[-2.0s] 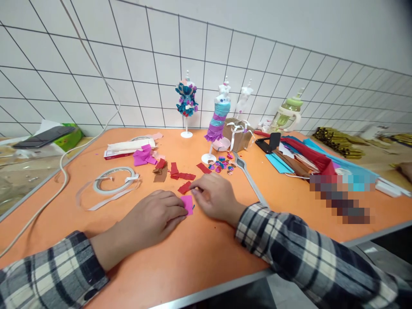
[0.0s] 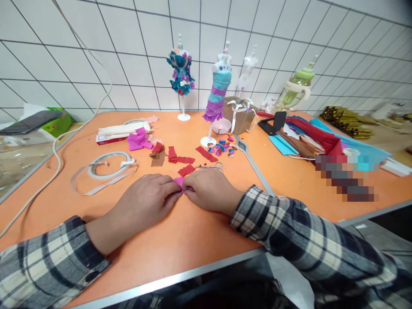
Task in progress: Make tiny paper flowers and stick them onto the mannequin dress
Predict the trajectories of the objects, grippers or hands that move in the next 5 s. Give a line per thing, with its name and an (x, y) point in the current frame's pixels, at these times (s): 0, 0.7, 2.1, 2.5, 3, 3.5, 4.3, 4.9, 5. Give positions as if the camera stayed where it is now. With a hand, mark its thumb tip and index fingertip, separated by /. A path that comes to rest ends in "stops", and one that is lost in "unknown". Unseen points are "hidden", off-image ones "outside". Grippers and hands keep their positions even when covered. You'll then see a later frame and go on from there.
magenta crepe paper piece: (180, 183) (181, 186) (183, 190) (184, 190) (183, 193) (186, 194) stops
short red crepe paper strip: (186, 170) (186, 170) (186, 170) (186, 170) (186, 170) (185, 170) (185, 181) stops
right hand: (186, 190)/(186, 192) (185, 189)/(187, 192) (187, 189)/(186, 191) (187, 189)/(187, 192) (185, 192)/(186, 193) (185, 183)/(181, 180) (195, 185)/(186, 190) (189, 184)/(185, 187) (190, 182)/(185, 184)

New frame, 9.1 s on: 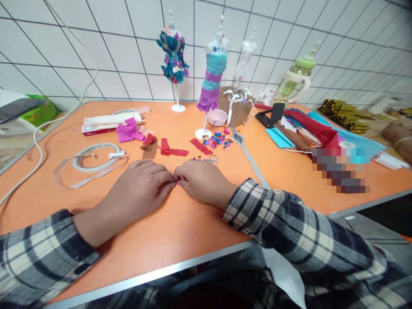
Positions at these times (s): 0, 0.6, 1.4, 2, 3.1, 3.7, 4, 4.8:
magenta crepe paper piece: (178, 182) (177, 181) (178, 181) (176, 181) (177, 184) (167, 175) stops
left hand: (173, 183)/(174, 187) (173, 183)/(171, 185) (173, 182)/(171, 185) (172, 182)/(172, 183) (169, 183)/(171, 187) (159, 174)/(160, 179) stops
right hand: (179, 179)/(177, 181) (179, 178)/(178, 181) (179, 179)/(179, 178) (179, 180)/(180, 182) (176, 181)/(174, 182) (215, 160)/(212, 161) (214, 159)/(213, 160) (218, 157)/(217, 161)

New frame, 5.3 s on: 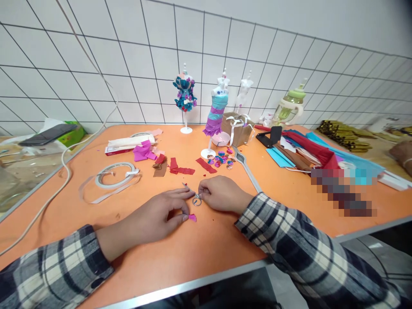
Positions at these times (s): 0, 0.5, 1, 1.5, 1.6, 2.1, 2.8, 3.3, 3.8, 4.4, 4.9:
magenta crepe paper piece: (192, 218) (190, 213) (190, 207) (185, 185) (186, 187) (185, 183) (184, 185) (184, 196) (188, 214) (186, 223) (188, 215)
small metal scissors: (195, 197) (195, 196) (195, 194) (187, 186) stops
left hand: (185, 215)/(188, 222) (186, 212)/(185, 218) (186, 205)/(187, 210) (182, 187)/(180, 194) (182, 188)/(181, 193) (181, 187)/(180, 194) (178, 185)/(179, 191) (178, 193)/(180, 200) (186, 208)/(183, 219) (183, 218)/(180, 229) (180, 212)/(180, 219)
right hand: (202, 195)/(201, 196) (201, 195)/(200, 196) (201, 184)/(197, 189) (177, 199)/(182, 196) (178, 196)/(183, 194) (177, 188)/(182, 193) (178, 191)/(182, 193) (179, 207)/(182, 193) (183, 217)/(187, 214) (183, 216)/(187, 213) (187, 210)/(190, 209)

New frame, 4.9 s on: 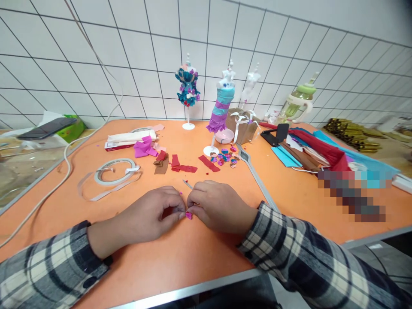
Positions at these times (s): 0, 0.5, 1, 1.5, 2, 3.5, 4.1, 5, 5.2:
magenta crepe paper piece: (189, 215) (186, 206) (186, 190) (185, 182) (187, 188) (188, 197) (184, 222) (186, 203) (186, 202)
left hand: (180, 212)/(181, 219) (178, 206)/(178, 211) (180, 193)/(177, 201) (180, 184)/(178, 190) (182, 186)/(181, 191) (182, 192)/(181, 200) (187, 218)/(182, 224) (177, 204)/(184, 206) (179, 202)/(184, 206)
right hand: (188, 209)/(192, 209) (188, 206)/(189, 207) (188, 197)/(187, 196) (179, 189)/(184, 193) (179, 195)/(186, 197) (178, 203)/(186, 200) (181, 215)/(179, 217) (182, 205)/(188, 205) (185, 202)/(188, 202)

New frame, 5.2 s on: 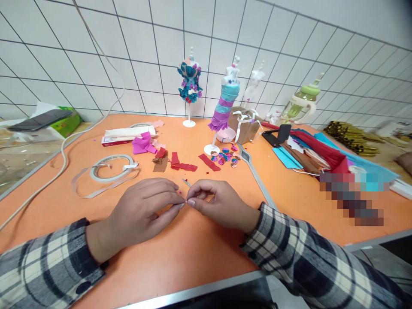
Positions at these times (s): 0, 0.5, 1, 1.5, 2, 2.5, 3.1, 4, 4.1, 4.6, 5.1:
magenta crepe paper piece: (186, 202) (187, 205) (187, 202) (190, 199) (183, 193) (187, 201) (182, 190) (178, 180) (175, 177) (179, 189) (181, 193)
small metal scissors: (188, 184) (188, 184) (188, 184) (188, 184) (188, 184) (188, 184) (204, 186) (205, 183) (206, 184) (190, 213) (191, 213)
left hand: (179, 202)/(184, 206) (187, 203)/(184, 210) (187, 201)/(185, 208) (180, 199)/(185, 202) (180, 197)/(190, 184) (180, 198)/(185, 200) (177, 190)/(178, 194) (175, 181)/(172, 185) (175, 178)/(171, 181) (181, 189)/(175, 194) (184, 193)/(176, 199)
right hand: (185, 202)/(188, 202) (191, 205)/(187, 207) (193, 201)/(189, 204) (189, 198)/(191, 193) (192, 194)/(189, 194) (189, 202)/(186, 202) (213, 188)/(210, 190) (212, 187)/(207, 187) (205, 191)/(204, 187) (178, 236)/(189, 213) (179, 235)/(193, 216)

